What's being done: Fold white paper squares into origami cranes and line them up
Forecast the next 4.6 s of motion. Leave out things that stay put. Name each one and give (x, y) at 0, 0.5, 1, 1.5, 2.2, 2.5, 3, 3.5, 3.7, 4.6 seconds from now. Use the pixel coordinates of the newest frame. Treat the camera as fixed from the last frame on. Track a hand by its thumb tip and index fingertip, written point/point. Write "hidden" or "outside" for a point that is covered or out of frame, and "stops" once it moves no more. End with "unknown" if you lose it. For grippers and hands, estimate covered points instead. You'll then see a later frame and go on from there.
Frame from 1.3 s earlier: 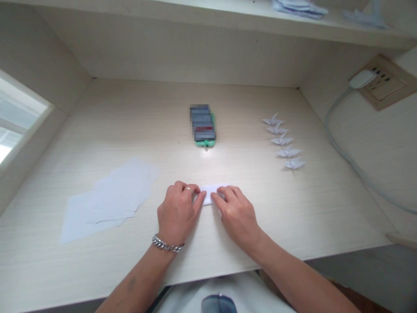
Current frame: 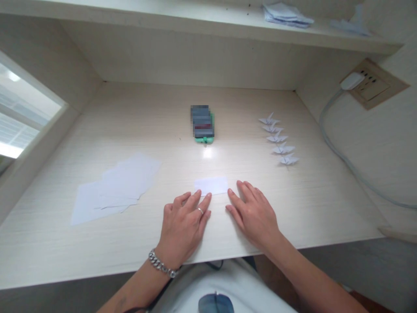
folded white paper square: (212, 185) (211, 186) (211, 186) (217, 186) (217, 192) (219, 190) (213, 178) (208, 165) (210, 168) (207, 170)
left hand: (207, 212)/(212, 196) (207, 212)/(209, 196) (197, 205)/(199, 195) (209, 197)/(207, 199) (210, 200)/(212, 201) (207, 191)/(208, 194) (201, 171)/(199, 174) (205, 156)/(204, 159) (207, 160)/(206, 163) (203, 164)/(200, 165)
right hand: (230, 205)/(229, 190) (212, 212)/(210, 195) (210, 214)/(210, 194) (229, 213)/(228, 192) (241, 191)/(237, 190) (241, 192)/(238, 184) (224, 170)/(221, 172) (216, 158)/(213, 160) (217, 159)/(214, 161) (225, 164)/(222, 166)

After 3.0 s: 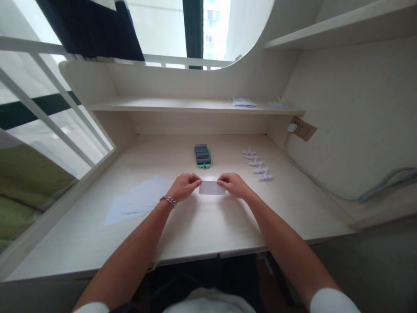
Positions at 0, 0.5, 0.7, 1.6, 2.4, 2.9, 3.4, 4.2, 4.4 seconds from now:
folded white paper square: (211, 188) (208, 181) (209, 183) (207, 184) (206, 190) (213, 184) (212, 179) (209, 178) (207, 180)
left hand: (203, 181)/(201, 185) (205, 172)/(205, 177) (207, 176)/(206, 180) (204, 178)/(202, 181) (206, 183)/(206, 186) (201, 182)/(200, 185) (206, 178)/(204, 179) (201, 175)/(201, 174) (199, 176)/(201, 174)
right hand: (218, 182)/(217, 184) (213, 176)/(212, 178) (214, 176)/(213, 179) (220, 179)/(218, 181) (210, 181)/(211, 184) (218, 175)/(219, 178) (217, 169)/(217, 173) (216, 173)/(215, 170) (212, 177)/(212, 177)

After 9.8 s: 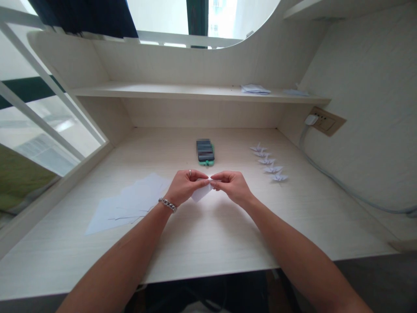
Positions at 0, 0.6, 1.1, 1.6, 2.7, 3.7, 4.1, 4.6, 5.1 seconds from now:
folded white paper square: (202, 190) (202, 190) (200, 186) (202, 189) (205, 190) (207, 190) (198, 181) (202, 184) (206, 187)
left hand: (211, 181)/(208, 180) (210, 181)/(208, 180) (207, 180)/(205, 178) (210, 182)/(208, 181) (211, 182)/(210, 179) (210, 181)/(207, 185) (200, 173)/(196, 175) (205, 177)/(202, 181) (209, 177)/(206, 184)
right hand: (210, 184)/(210, 179) (210, 184)/(211, 179) (217, 176)/(215, 173) (213, 182)/(212, 180) (210, 182)/(212, 185) (211, 183)/(213, 187) (219, 175)/(221, 179) (213, 182)/(214, 186) (213, 182)/(214, 185)

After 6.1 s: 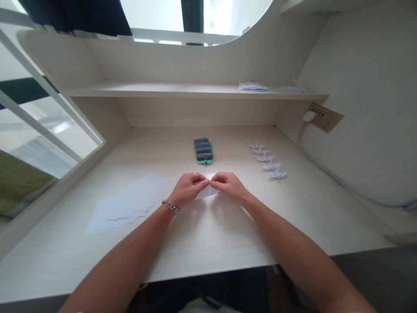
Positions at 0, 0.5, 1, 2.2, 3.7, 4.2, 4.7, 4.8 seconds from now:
folded white paper square: (208, 189) (192, 178) (208, 189) (209, 196) (208, 187) (206, 185) stops
left hand: (211, 181)/(208, 186) (195, 169)/(191, 172) (210, 182)/(208, 186) (211, 186)/(210, 189) (209, 180)/(207, 183) (207, 177)/(205, 181) (209, 176)/(206, 179) (208, 175)/(205, 178)
right hand: (212, 184)/(211, 187) (221, 180)/(221, 182) (213, 184)/(212, 187) (212, 178)/(215, 181) (216, 178)/(217, 181) (218, 174)/(220, 177) (210, 181)/(213, 184) (212, 179)/(215, 183)

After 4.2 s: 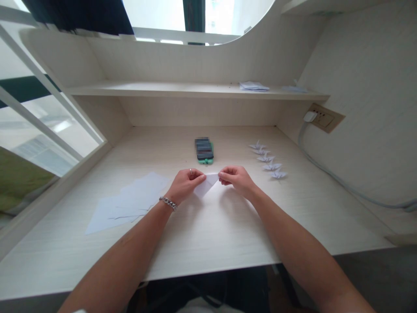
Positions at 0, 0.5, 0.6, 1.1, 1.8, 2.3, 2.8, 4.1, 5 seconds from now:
folded white paper square: (207, 184) (207, 183) (208, 182) (209, 181) (211, 177) (210, 182) (207, 183) stops
left hand: (207, 177)/(205, 180) (209, 175)/(206, 179) (208, 174)/(205, 177) (203, 170)/(203, 173) (209, 180)/(208, 177) (208, 181)/(209, 178) (205, 176)/(205, 175) (210, 180)/(208, 174) (211, 177)/(208, 172)
right hand: (218, 173)/(220, 177) (211, 181)/(213, 184) (212, 178)/(215, 183) (220, 169)/(221, 172) (219, 167)/(218, 171) (215, 178)/(214, 177) (215, 181)/(211, 176) (209, 181)/(210, 180) (209, 180)/(211, 180)

